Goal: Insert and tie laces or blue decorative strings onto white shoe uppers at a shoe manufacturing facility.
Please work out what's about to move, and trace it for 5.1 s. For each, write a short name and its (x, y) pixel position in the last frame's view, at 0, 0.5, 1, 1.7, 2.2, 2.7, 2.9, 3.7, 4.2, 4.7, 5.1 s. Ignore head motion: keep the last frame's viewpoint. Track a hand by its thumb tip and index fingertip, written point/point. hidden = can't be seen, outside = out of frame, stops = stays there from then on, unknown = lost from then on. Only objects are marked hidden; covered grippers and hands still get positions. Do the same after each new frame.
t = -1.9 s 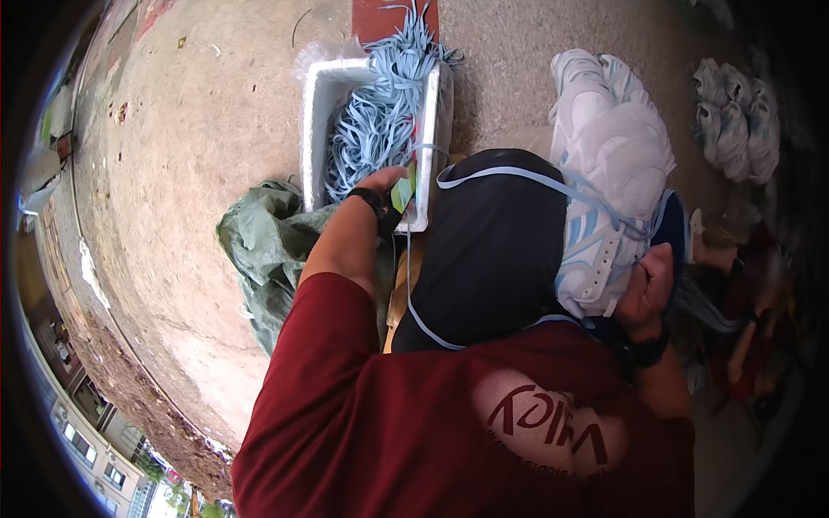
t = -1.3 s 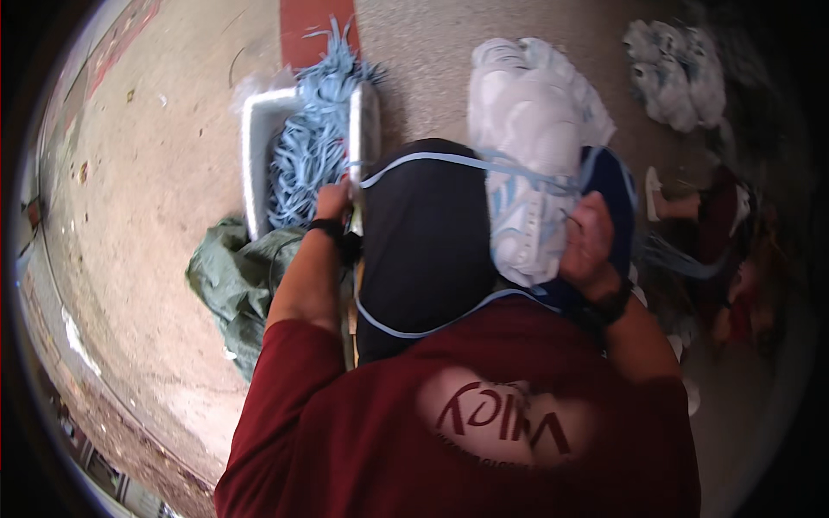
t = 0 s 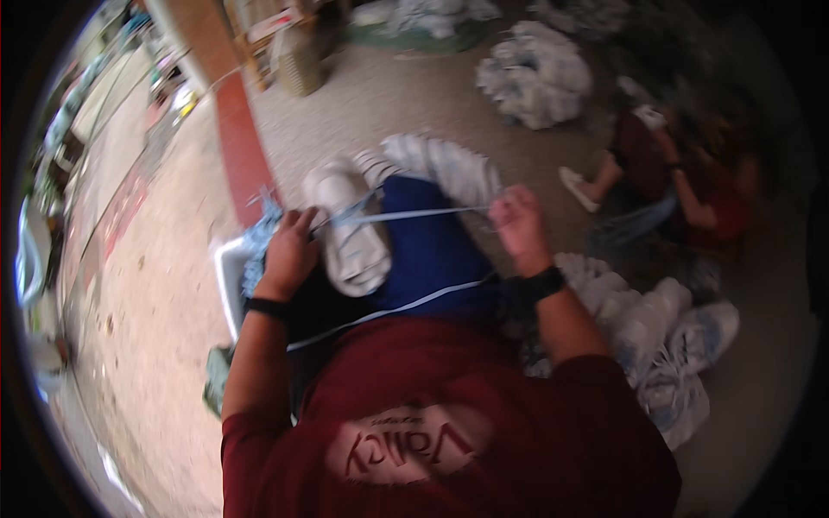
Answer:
light blue shoelace: (352, 218) (354, 219) (347, 218) (352, 218) (371, 242) (347, 217) (346, 219) (344, 221) (342, 220) (341, 223) (351, 218)
left hand: (313, 239)/(314, 212) (307, 234)/(307, 234) (255, 258)/(246, 258) (349, 241)/(340, 241) (354, 218)/(350, 216) (211, 351)/(204, 347) (254, 286)/(256, 281) (332, 244)/(327, 246) (285, 258)/(281, 272) (273, 282)/(273, 290) (339, 221)/(332, 222)
right hand: (511, 191)/(513, 193) (491, 199)/(495, 205) (548, 196)/(547, 202) (575, 187)/(577, 200) (535, 260)/(539, 271) (577, 253)/(579, 254) (464, 205)/(465, 194) (369, 197)/(373, 206) (392, 206)/(396, 207) (502, 190)/(508, 177) (494, 222)/(498, 214)

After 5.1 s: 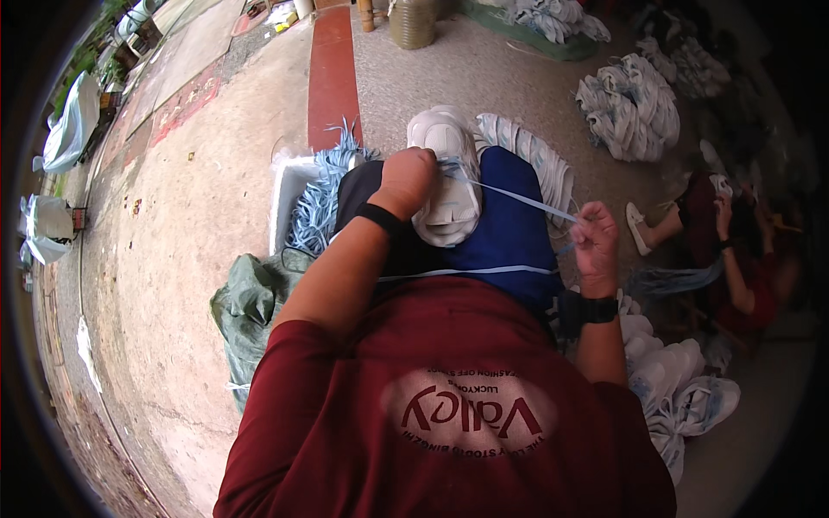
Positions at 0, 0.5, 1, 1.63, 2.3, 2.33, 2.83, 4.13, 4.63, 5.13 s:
left hand: (433, 168)/(424, 167) (440, 158)/(437, 162) (434, 166)/(430, 166) (429, 169)/(425, 167) (433, 164)/(424, 163) (431, 162)/(424, 162) (427, 172)/(430, 161) (430, 168)/(429, 162) (438, 170)/(435, 153) (433, 183)/(424, 174)
right hand: (581, 219)/(586, 213) (572, 212)/(574, 209) (579, 208)/(581, 206) (632, 206)/(635, 201) (599, 215)/(601, 214) (599, 215)/(600, 214) (595, 216)/(597, 217) (595, 221)/(597, 221) (622, 211)/(623, 208) (611, 228)/(614, 227)

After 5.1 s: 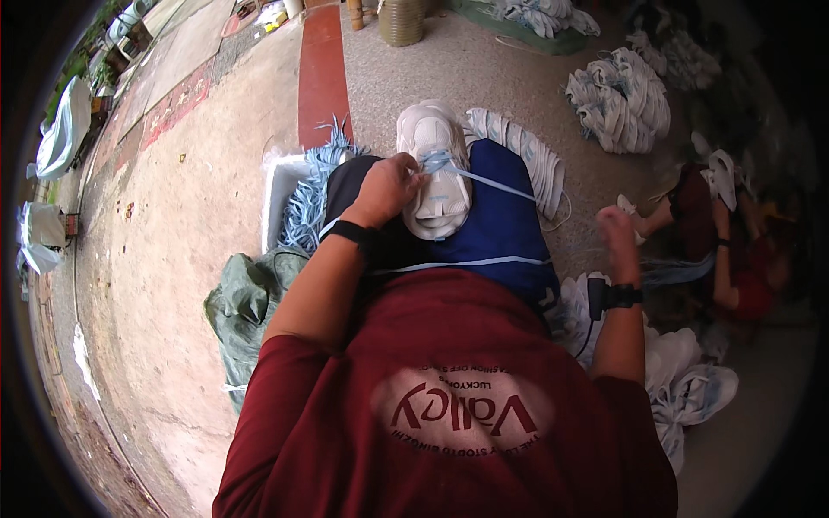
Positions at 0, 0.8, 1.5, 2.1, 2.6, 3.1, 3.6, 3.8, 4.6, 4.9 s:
left hand: (420, 178)/(411, 168) (390, 174)/(386, 175) (417, 180)/(402, 175) (268, 231)/(267, 231) (222, 320)/(223, 321) (222, 347)/(219, 351) (339, 218)/(340, 223) (410, 184)/(406, 186) (408, 163)/(405, 166) (408, 165)/(405, 168)
right hand: (601, 218)/(604, 216) (482, 174)/(479, 173) (445, 188)/(450, 167) (576, 199)/(577, 203) (634, 284)/(633, 288) (654, 303)/(655, 308) (539, 202)/(536, 203) (476, 177)/(481, 178) (461, 153)/(465, 158) (460, 139)/(464, 146)

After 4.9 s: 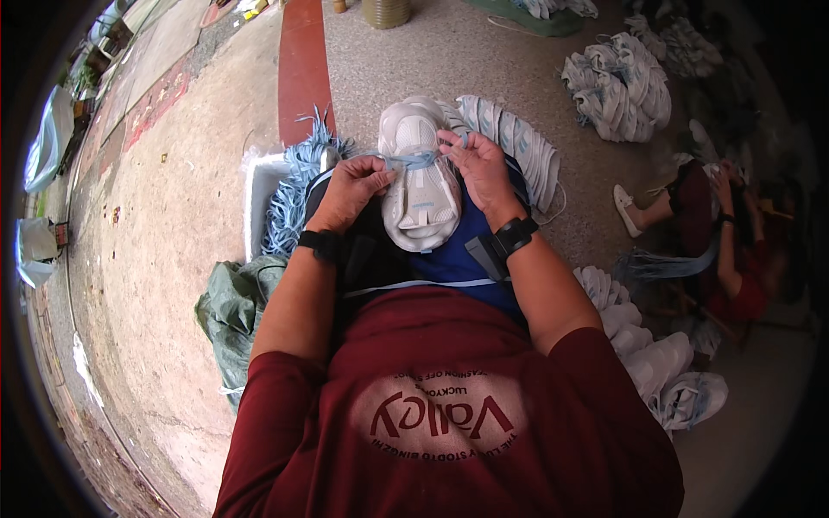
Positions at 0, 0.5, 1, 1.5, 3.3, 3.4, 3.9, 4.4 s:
light blue shoelace: (418, 161) (418, 160) (418, 162) (423, 161) (415, 167) (413, 161) (445, 157) (446, 151)
right hand: (452, 144)/(457, 152) (450, 159)/(454, 158) (447, 162)/(458, 167) (456, 176)/(455, 176) (408, 191)/(410, 193) (419, 222)/(420, 224) (470, 235)/(473, 240) (444, 189)/(445, 172)

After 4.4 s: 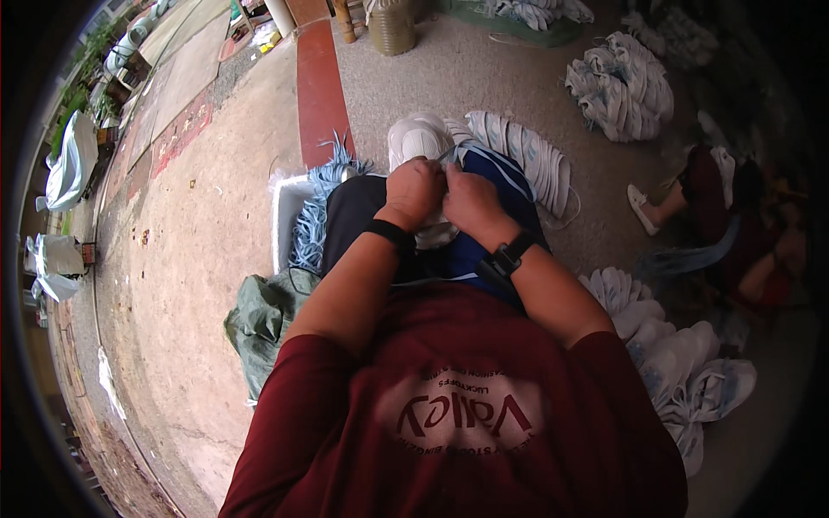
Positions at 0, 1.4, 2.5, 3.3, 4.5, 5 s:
light blue shoelace: (448, 158) (430, 172) (426, 172) (424, 174) (422, 180) (428, 175)
left hand: (443, 172)/(436, 174) (359, 196)/(361, 195) (392, 167)/(388, 167) (389, 168)/(387, 176) (330, 226)/(323, 224) (247, 283)/(247, 283)
right hand: (449, 192)/(449, 177) (477, 197)/(486, 196) (451, 167)/(450, 170) (452, 178)/(463, 190) (558, 193)/(560, 192) (622, 216)/(625, 217)

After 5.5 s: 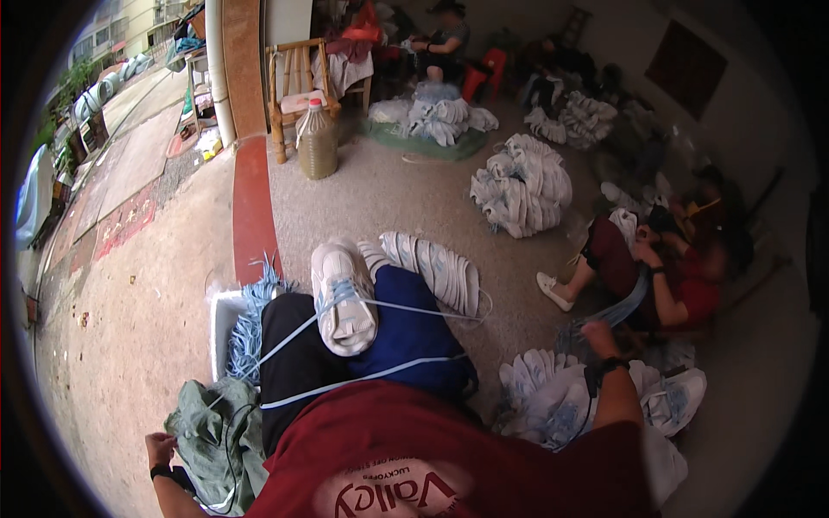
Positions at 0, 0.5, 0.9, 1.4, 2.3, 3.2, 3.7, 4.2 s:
left hand: (173, 442)/(173, 443) (220, 391)/(220, 401) (322, 341)/(320, 339) (325, 309)/(321, 313) (318, 313)/(312, 317) (323, 312)/(318, 316) (323, 309)/(319, 316) (329, 302)/(329, 307)
right hand: (582, 334)/(584, 338) (524, 323)/(527, 327) (375, 314)/(381, 312) (368, 289)/(374, 293) (362, 294)/(368, 297) (365, 291)/(370, 294) (368, 300)/(369, 302) (348, 316)/(350, 317)

